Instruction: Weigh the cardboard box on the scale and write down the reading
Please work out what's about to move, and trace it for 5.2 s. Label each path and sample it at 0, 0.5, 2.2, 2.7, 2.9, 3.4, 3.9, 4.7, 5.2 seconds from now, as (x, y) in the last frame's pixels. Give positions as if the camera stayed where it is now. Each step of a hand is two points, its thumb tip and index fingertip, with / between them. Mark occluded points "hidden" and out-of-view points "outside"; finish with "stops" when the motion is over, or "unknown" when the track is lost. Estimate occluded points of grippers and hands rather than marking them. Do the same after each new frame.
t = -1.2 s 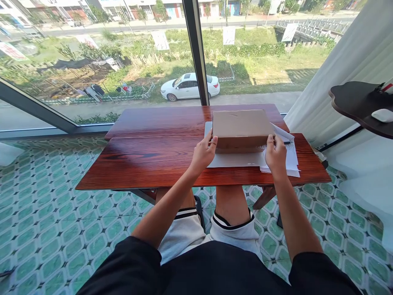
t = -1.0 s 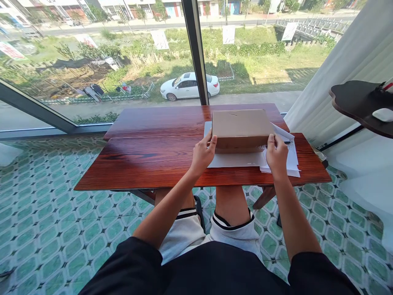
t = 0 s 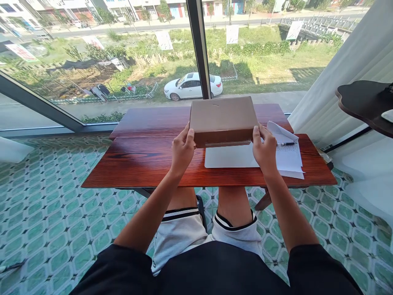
brown cardboard box: (223, 120) (187, 123) (197, 135) stops
black pen: (287, 144) (287, 144) (287, 144) (287, 144) (287, 144) (287, 144) (276, 142) (313, 140) (311, 143)
left hand: (189, 130)/(192, 123) (152, 135)/(159, 129) (133, 153)/(127, 142) (185, 144)/(180, 130) (224, 150)/(237, 141) (286, 179)/(302, 179) (288, 185)/(300, 181) stops
right hand: (256, 127)/(250, 124) (220, 126)/(214, 123) (196, 141)/(196, 133) (233, 131)/(230, 126) (252, 127)/(252, 119) (287, 138)/(285, 130) (285, 145)/(282, 142) (307, 136)/(303, 140) (290, 145)/(300, 151)

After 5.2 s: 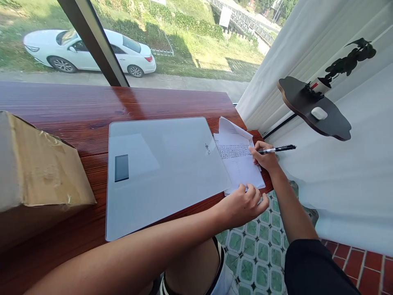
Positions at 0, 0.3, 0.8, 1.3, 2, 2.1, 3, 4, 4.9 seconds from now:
black pen: (274, 150) (274, 148) (273, 149) (273, 148) (274, 147) (274, 147) (274, 147) (263, 149) (238, 141)
right hand: (248, 148)/(257, 153) (250, 146)/(255, 154) (248, 146)/(254, 154) (249, 145)/(254, 153) (251, 145)/(255, 153) (251, 144)/(255, 153) (251, 145)/(255, 154) (254, 140)/(259, 134) (250, 142)/(248, 140)

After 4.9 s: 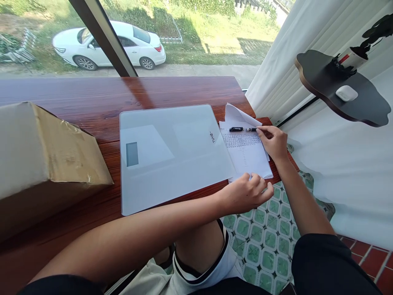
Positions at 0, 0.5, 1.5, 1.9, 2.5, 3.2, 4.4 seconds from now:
brown cardboard box: (46, 164) (46, 164) (46, 164) (46, 164) (46, 164) (46, 164) outside
left hand: (258, 194)/(267, 185) (257, 195)/(270, 189) (71, 241)/(84, 244) outside outside unknown
right hand: (258, 130)/(257, 129) (275, 123)/(268, 133) (268, 126)/(264, 131) (270, 126)/(265, 130) (282, 129)/(281, 128) (80, 182)/(87, 155) (50, 179)/(59, 155)

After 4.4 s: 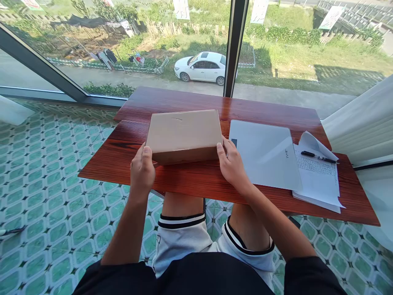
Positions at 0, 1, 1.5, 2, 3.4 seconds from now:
brown cardboard box: (185, 137) (192, 129) (236, 126) (277, 133) (283, 141)
right hand: (219, 144)/(214, 134) (238, 142)/(228, 129) (289, 145)/(271, 135) (331, 150)/(317, 161) (338, 158)/(316, 158)

